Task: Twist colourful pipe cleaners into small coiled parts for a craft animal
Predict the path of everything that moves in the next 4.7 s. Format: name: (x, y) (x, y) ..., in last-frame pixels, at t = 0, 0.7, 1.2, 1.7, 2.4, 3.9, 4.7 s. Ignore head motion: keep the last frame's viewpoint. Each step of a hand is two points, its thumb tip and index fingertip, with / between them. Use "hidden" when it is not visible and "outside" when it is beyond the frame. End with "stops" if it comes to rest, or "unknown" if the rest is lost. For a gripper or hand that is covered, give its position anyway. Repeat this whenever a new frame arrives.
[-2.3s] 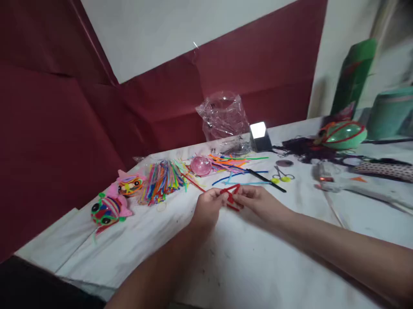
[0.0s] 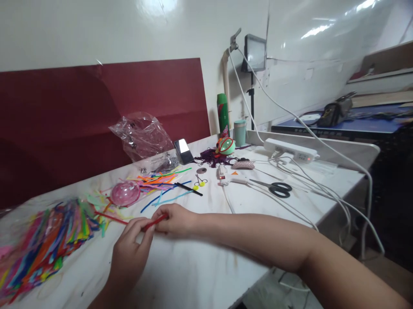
bent red pipe cleaner: (155, 222) (156, 222) (159, 223) (156, 224) (154, 223) (144, 226) (136, 224)
black pipe cleaner: (189, 189) (189, 189) (189, 189) (189, 189) (189, 189) (176, 188) (151, 249)
left hand: (153, 226)/(154, 224) (152, 228)/(153, 227) (155, 229)/(157, 226) (150, 228)/(153, 232) (148, 224)/(147, 236) (140, 221)/(134, 213) (166, 243)/(175, 236)
right hand: (155, 232)/(155, 226) (151, 227)/(156, 229) (156, 231)/(156, 231) (157, 232)/(158, 239) (158, 231)/(154, 239) (182, 200)/(181, 201) (183, 236)/(181, 236)

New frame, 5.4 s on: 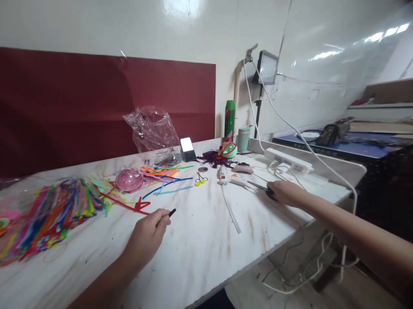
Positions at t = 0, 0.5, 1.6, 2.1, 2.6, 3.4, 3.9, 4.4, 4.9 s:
black pipe cleaner: (170, 214) (153, 218) (129, 233) (128, 237) (127, 237) (160, 216) (164, 223) (148, 236) (147, 236)
large black-handled scissors: (267, 191) (220, 196) (181, 221) (182, 223) (183, 222) (180, 223) (196, 194) (185, 206) (200, 180)
left hand: (169, 218)/(172, 219) (160, 209)/(162, 213) (149, 210)/(147, 205) (150, 213)/(145, 209) (150, 216)/(150, 212) (172, 219)/(173, 235) (174, 223)/(173, 237) (164, 215)/(171, 204) (161, 208)/(165, 208)
right hand: (274, 193)/(271, 193) (223, 199)/(217, 197) (190, 224)/(177, 231) (192, 223)/(178, 233) (195, 221)/(178, 231) (188, 223)/(176, 234) (202, 199)/(186, 200) (181, 217)/(178, 205) (196, 185)/(194, 179)

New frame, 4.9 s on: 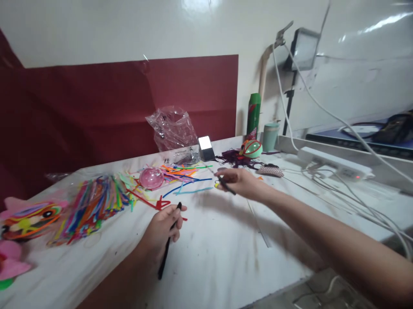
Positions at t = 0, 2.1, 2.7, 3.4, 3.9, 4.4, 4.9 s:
bent red pipe cleaner: (162, 204) (162, 204) (162, 204) (162, 204) (162, 204) (166, 210) (177, 206)
black pipe cleaner: (170, 239) (178, 214) (170, 228) (165, 238) (183, 210) (194, 211) (191, 221)
large black-handled scissors: (223, 182) (227, 173) stops
left hand: (182, 209)/(186, 209) (185, 213)/(187, 216) (178, 204)/(178, 208) (182, 214)/(179, 220) (183, 218)/(187, 226) (163, 210)/(164, 208) (172, 204)/(173, 208)
right hand: (218, 187)/(216, 180) (236, 154)/(236, 151) unknown

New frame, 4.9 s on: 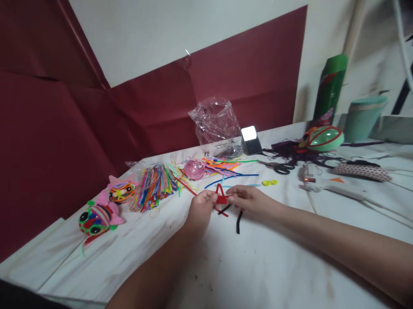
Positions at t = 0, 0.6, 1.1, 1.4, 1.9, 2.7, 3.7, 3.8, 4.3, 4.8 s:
bent red pipe cleaner: (221, 197) (226, 204) (226, 206) (220, 200) (195, 189) (189, 190) stops
black pipe cleaner: (237, 216) (237, 216) (237, 216) (237, 216) (240, 205) (235, 209) (220, 195) (219, 196) (215, 200) (212, 197)
left hand: (215, 194)/(217, 198) (227, 207)/(226, 215) (228, 210)/(225, 216) (222, 200)/(220, 209) (194, 188)/(195, 185) (224, 212)/(230, 212) (210, 190)/(209, 193) (208, 189)/(207, 192) (206, 188)/(210, 195) (204, 185)/(208, 190)
right hand: (230, 198)/(229, 200) (228, 212)/(238, 220) (227, 213)/(234, 224) (230, 194)/(237, 209) (240, 182)/(244, 191) (245, 206)/(242, 209) (229, 204)/(242, 211) (229, 203)/(242, 210) (228, 211)/(241, 220) (226, 202)/(235, 213)

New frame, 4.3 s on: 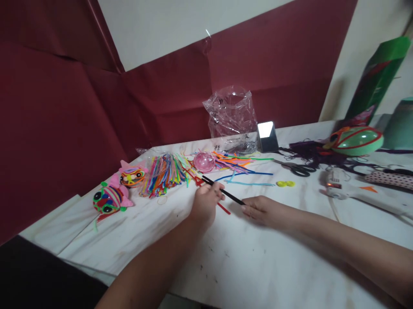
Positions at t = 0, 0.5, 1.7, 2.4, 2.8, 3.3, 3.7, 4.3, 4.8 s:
black pipe cleaner: (226, 193) (223, 190) (236, 203) (223, 198) (242, 233) (237, 235) (232, 232) (219, 228) (220, 233)
left hand: (217, 180)/(220, 188) (215, 177)/(218, 182) (225, 188)/(227, 188) (208, 174)/(206, 179) (240, 199)/(235, 205) (247, 207)/(243, 213) (244, 205)/(242, 211) (243, 213)/(239, 216) (241, 214)/(239, 217)
right hand: (238, 206)/(250, 217) (238, 197)/(245, 209) (236, 206)/(242, 221) (250, 221)/(258, 230) (240, 195)/(238, 198) (241, 196)/(243, 202) (241, 195)/(243, 203) (243, 203)/(246, 212) (244, 207)/(243, 214)

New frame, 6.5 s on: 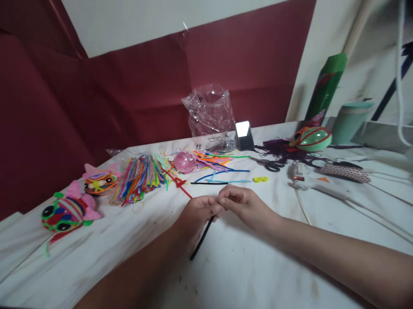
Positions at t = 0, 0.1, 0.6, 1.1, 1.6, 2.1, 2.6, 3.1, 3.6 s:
black pipe cleaner: (204, 233) (204, 232) (200, 221) (202, 219) hidden hidden hidden hidden hidden
yellow pipe cleaner coil: (264, 179) (264, 179) (264, 179) (267, 179) (235, 193) (217, 200) stops
left hand: (221, 206)/(218, 213) (221, 207)/(217, 213) (212, 203)/(212, 198) (216, 207)/(216, 202) (222, 206)/(219, 200) (217, 200)/(214, 203) stops
right hand: (217, 201)/(220, 209) (220, 197)/(220, 203) (270, 180)/(263, 178) (274, 183)/(268, 183) (239, 196)/(240, 199) (223, 204)/(225, 205) (219, 201)/(221, 208) stops

